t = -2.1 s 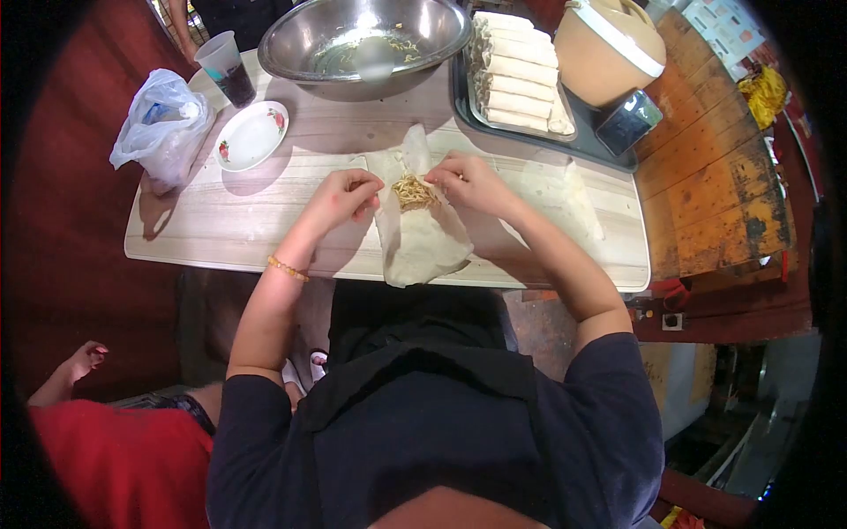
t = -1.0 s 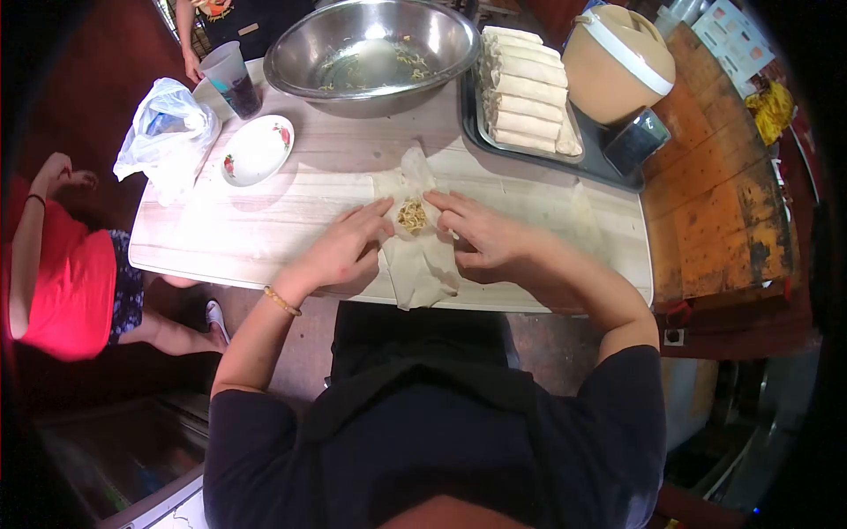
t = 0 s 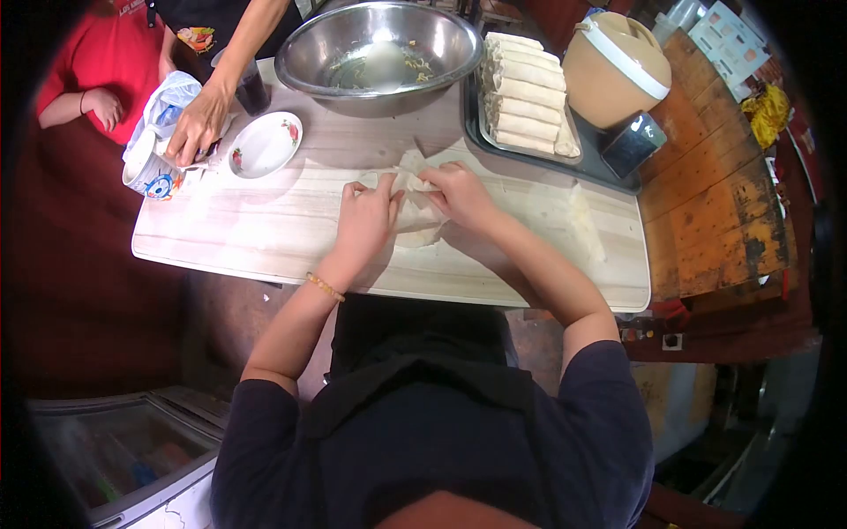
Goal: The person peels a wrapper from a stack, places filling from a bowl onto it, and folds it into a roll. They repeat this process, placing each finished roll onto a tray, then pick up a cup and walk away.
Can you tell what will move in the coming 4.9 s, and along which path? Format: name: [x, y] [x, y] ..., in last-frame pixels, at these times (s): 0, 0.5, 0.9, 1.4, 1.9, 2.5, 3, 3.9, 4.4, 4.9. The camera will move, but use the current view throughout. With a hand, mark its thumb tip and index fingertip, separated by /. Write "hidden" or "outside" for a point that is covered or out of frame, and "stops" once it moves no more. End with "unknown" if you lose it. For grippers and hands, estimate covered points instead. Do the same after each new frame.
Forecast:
spring roll (wrapper with filling): [414, 202] [409, 204] [403, 202] [412, 183] [411, 182] [412, 184] [412, 182] [412, 176] [409, 170] [404, 158]
left hand: [401, 195]/[392, 179] [397, 194]/[391, 165] [410, 238]/[407, 179] [408, 181]/[394, 189] [404, 177]/[396, 170] [412, 215]/[411, 196] [410, 204]/[411, 182] [402, 180]/[398, 170] [404, 184]/[396, 162] [403, 163]/[390, 134]
right hand: [425, 192]/[423, 171] [414, 197]/[412, 173] [426, 231]/[424, 216] [421, 186]/[428, 180] [415, 180]/[423, 178] [423, 208]/[419, 188] [424, 203]/[420, 184] [424, 181]/[420, 164] [425, 180]/[423, 167] [410, 169]/[412, 141]

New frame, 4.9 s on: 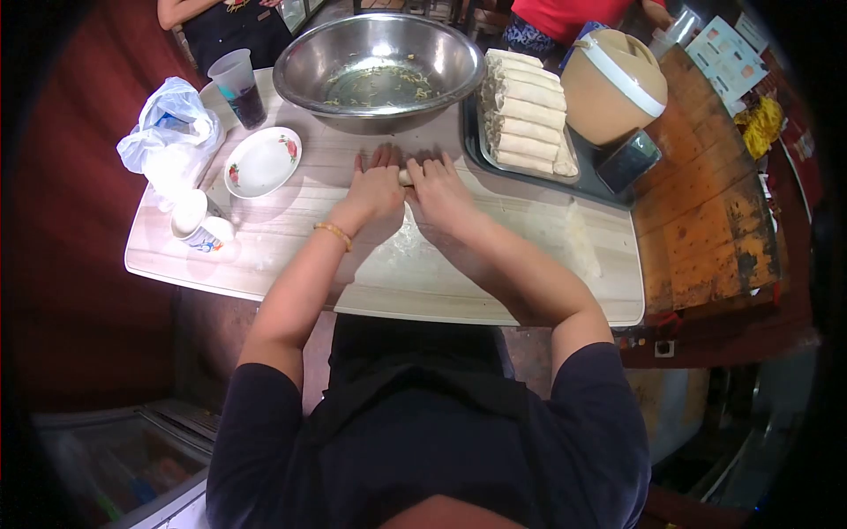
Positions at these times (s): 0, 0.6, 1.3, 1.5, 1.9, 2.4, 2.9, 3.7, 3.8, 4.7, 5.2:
spring roll (wrapper with filling): [405, 177] [388, 172] [244, 153] [247, 158] [287, 146] [425, 231] [437, 249] [442, 237] [443, 242] [428, 228] [471, 132]
left hand: [404, 182]/[390, 152] [305, 240]/[294, 211] [304, 243]/[296, 222] [305, 243]/[298, 221] [304, 242]/[302, 221] [413, 236]/[417, 210] [422, 260]/[428, 236] [430, 226]/[433, 217] [435, 227]/[434, 222] [412, 230]/[417, 187] [412, 150]/[410, 121]
right hand: [411, 189]/[414, 161] [393, 180]/[403, 161] [247, 160]/[266, 147] [252, 162]/[266, 147] [299, 152]/[318, 138] [431, 243]/[438, 228] [447, 275]/[446, 236] [453, 234]/[450, 220] [452, 240]/[449, 226] [439, 251]/[437, 231] [491, 150]/[486, 128]

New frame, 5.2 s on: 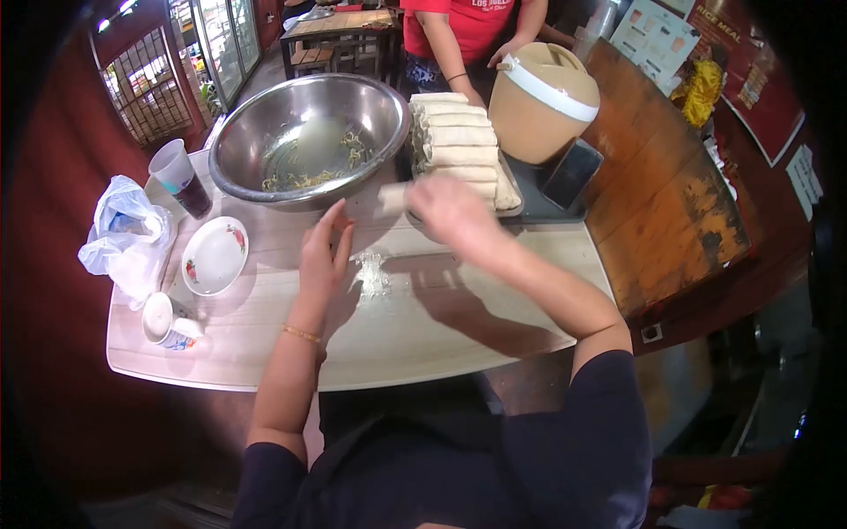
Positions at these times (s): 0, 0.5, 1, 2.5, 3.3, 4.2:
spring roll (wrapper with filling): [401, 198] [434, 99] [431, 100] [443, 98] stops
thin round empty wrapper: [545, 257] [545, 257] [545, 257] [536, 277] [524, 275] [526, 276]
left hand: [350, 226]/[342, 197] [355, 234]/[352, 206] [357, 235]/[352, 208] [370, 240]/[361, 220] [296, 211]/[294, 210] [295, 172]/[302, 179]
right hand: [426, 209]/[416, 188] [455, 90]/[442, 85] [450, 98]/[439, 92] [548, 274]/[551, 271] [534, 275]/[537, 271] [536, 273]/[538, 270]

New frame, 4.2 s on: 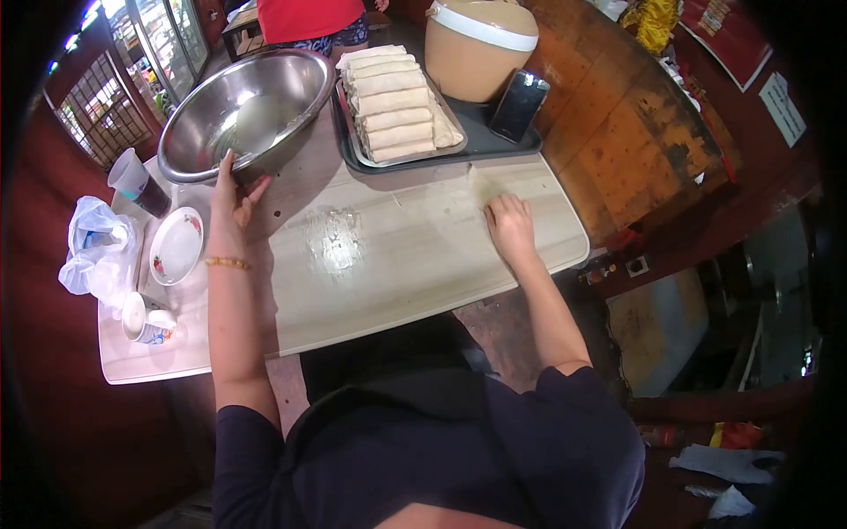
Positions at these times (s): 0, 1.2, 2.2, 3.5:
thin round empty wrapper: [474, 209] [438, 220] [363, 256] hidden
left hand: [232, 150]/[243, 156] [386, 200]/[390, 193] [322, 196]/[329, 192] outside
right hand: [488, 207]/[490, 204] [490, 205]/[485, 190] [435, 127]/[424, 119] [163, 319]/[162, 294]

